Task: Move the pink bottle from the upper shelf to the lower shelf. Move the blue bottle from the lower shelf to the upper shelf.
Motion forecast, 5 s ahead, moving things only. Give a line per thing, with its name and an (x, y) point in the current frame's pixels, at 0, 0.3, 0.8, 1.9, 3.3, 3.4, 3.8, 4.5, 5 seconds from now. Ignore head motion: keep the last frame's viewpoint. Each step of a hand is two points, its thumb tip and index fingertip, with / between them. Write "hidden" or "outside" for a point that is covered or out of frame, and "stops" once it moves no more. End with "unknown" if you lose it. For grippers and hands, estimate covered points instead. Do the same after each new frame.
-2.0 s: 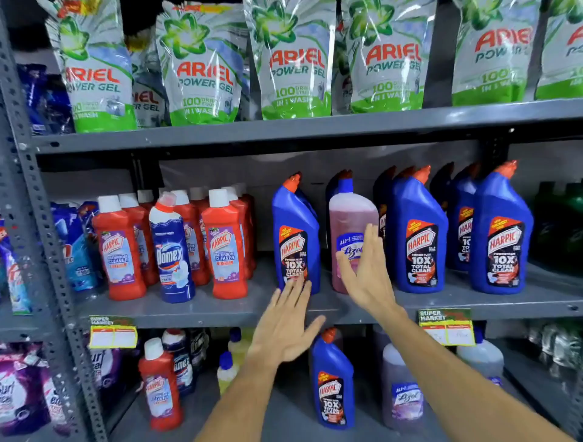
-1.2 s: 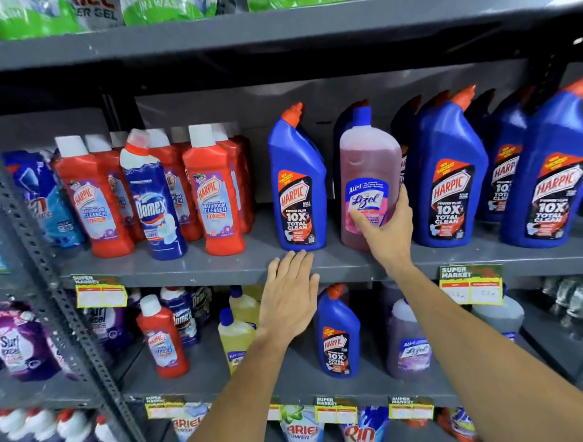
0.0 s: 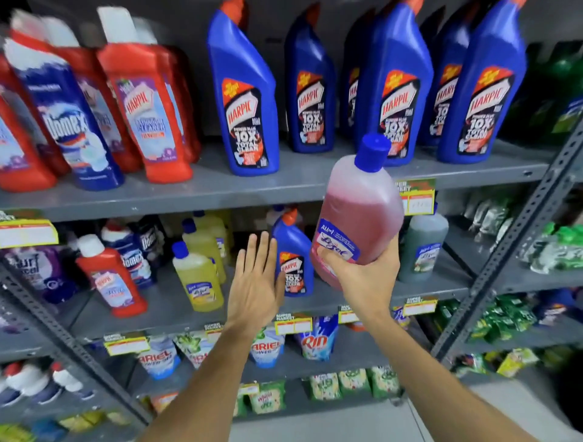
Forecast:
pink Lizol bottle: (357, 214) (340, 259) (332, 256) (329, 251) (323, 253) stops
blue Harpic bottle: (291, 256) (291, 256) (291, 256) (291, 256) (282, 257) (288, 259) (285, 260) (314, 88) (322, 97)
left hand: (281, 272)/(270, 240) (276, 300)/(263, 274) (276, 311)/(265, 291) (274, 309)/(264, 291) (263, 313)/(254, 293) (264, 312)/(254, 294) (251, 298)/(238, 275) (248, 181)/(225, 163) (249, 183)/(233, 181)
right hand: (321, 249)/(364, 220) (315, 288)/(347, 267) (316, 276)/(340, 267) (315, 289)/(334, 281) (279, 280)/(294, 255) (285, 280)/(298, 257) (279, 281)/(295, 255) (300, 99)/(326, 69) (305, 138)/(338, 99)

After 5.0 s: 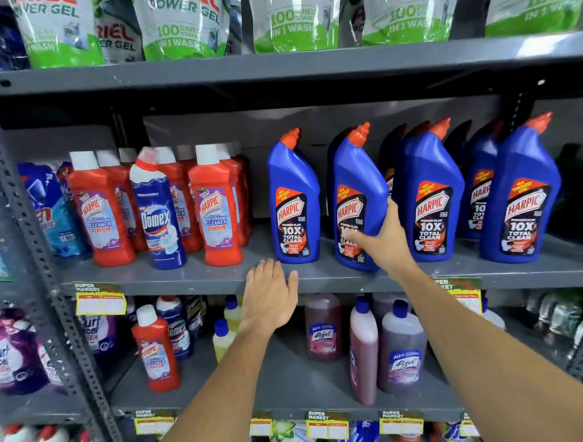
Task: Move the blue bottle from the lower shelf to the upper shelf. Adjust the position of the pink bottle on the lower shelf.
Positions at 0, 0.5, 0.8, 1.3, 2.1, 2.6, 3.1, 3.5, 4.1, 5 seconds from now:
pink Lizol bottle: (363, 352) (363, 352) (363, 352) (363, 352) (363, 352) (363, 352) (363, 340) (358, 341) (328, 345) (325, 343)
left hand: (291, 272)/(276, 267) (293, 272)/(275, 264) (292, 272)/(274, 263) (292, 272)/(274, 263) (294, 273)/(275, 255) (301, 366)/(286, 331) (296, 405)/(283, 377) (294, 409)/(283, 383) stops
right hand: (344, 236)/(374, 202) (348, 256)/(377, 226) (351, 254)/(376, 224) (350, 251)/(374, 225) (351, 245)/(373, 226) (350, 338)/(374, 315) (344, 381)/(373, 356) (345, 380)/(366, 365) (321, 395)/(337, 365) (331, 390)/(339, 363)

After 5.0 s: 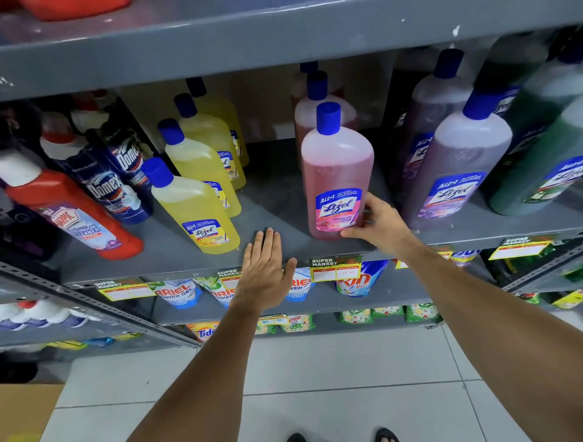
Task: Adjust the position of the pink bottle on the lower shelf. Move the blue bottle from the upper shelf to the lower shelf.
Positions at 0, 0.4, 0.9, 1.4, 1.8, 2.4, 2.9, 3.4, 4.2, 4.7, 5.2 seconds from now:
dark blue Domex bottle: outside outside outside outside outside outside outside outside (37, 73) (164, 201) (165, 196)
left hand: (292, 258)/(275, 231) (292, 258)/(275, 231) (292, 258)/(275, 231) (292, 257)/(271, 229) (276, 236)/(230, 192) outside outside outside outside (69, 284)/(56, 258) (97, 284)/(84, 261)
right hand: (341, 235)/(349, 202) (343, 232)/(350, 200) (342, 230)/(349, 200) (341, 235)/(365, 203) (314, 195)/(327, 175) unknown

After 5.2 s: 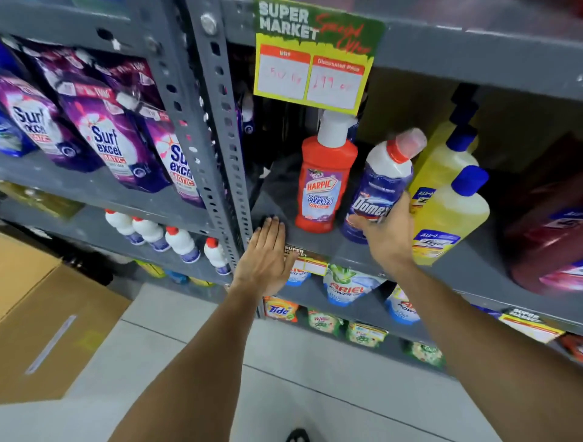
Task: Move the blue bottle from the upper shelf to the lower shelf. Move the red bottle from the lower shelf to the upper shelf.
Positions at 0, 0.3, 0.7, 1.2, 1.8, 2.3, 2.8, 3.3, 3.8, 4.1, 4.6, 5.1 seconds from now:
dark blue Domex bottle: (380, 190) (380, 176) (381, 171) (395, 173) stops
red Harpic bottle: (323, 178) (323, 178) (323, 178) (323, 175) (331, 184) (369, 188) hidden outside outside outside outside outside
left hand: (295, 250)/(279, 222) (293, 250)/(279, 224) (292, 249)/(279, 222) (293, 249)/(279, 224) (293, 249)/(280, 222) (295, 251)/(278, 214) (344, 45)/outside (369, 30)/(326, 6) (373, 24)/outside (373, 22)/outside stops
right hand: (350, 219)/(384, 194) (353, 205)/(387, 182) (352, 205)/(382, 187) (317, 216)/(343, 184) (316, 213)/(337, 185) (355, 232)/(373, 186) unknown

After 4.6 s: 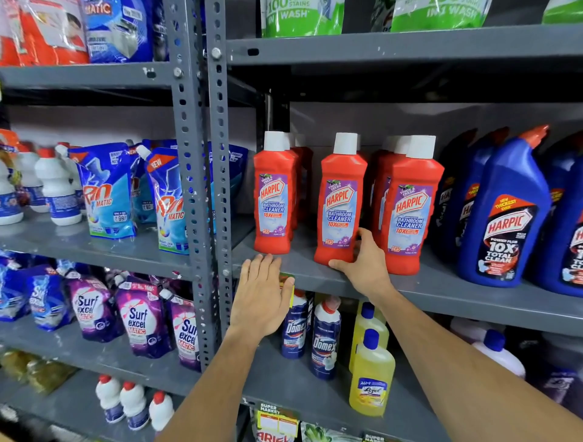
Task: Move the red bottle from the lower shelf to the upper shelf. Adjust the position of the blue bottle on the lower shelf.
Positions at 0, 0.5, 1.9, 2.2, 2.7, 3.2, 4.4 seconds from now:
dark blue Domex bottle: (325, 339) (325, 339) (325, 339) (325, 339) (327, 330) (306, 344) (288, 339)
left hand: (289, 277)/(276, 261) (289, 278)/(276, 261) (272, 352)/(257, 321) (273, 396)/(260, 367) (268, 408)/(256, 385) (269, 406)/(257, 380) (268, 405)/(257, 379)
right hand: (328, 263)/(353, 232) (329, 262)/(348, 237) (313, 323)/(323, 321) (309, 370)/(335, 336) (312, 363)/(336, 346) (295, 382)/(311, 361) (282, 383)/(295, 363)

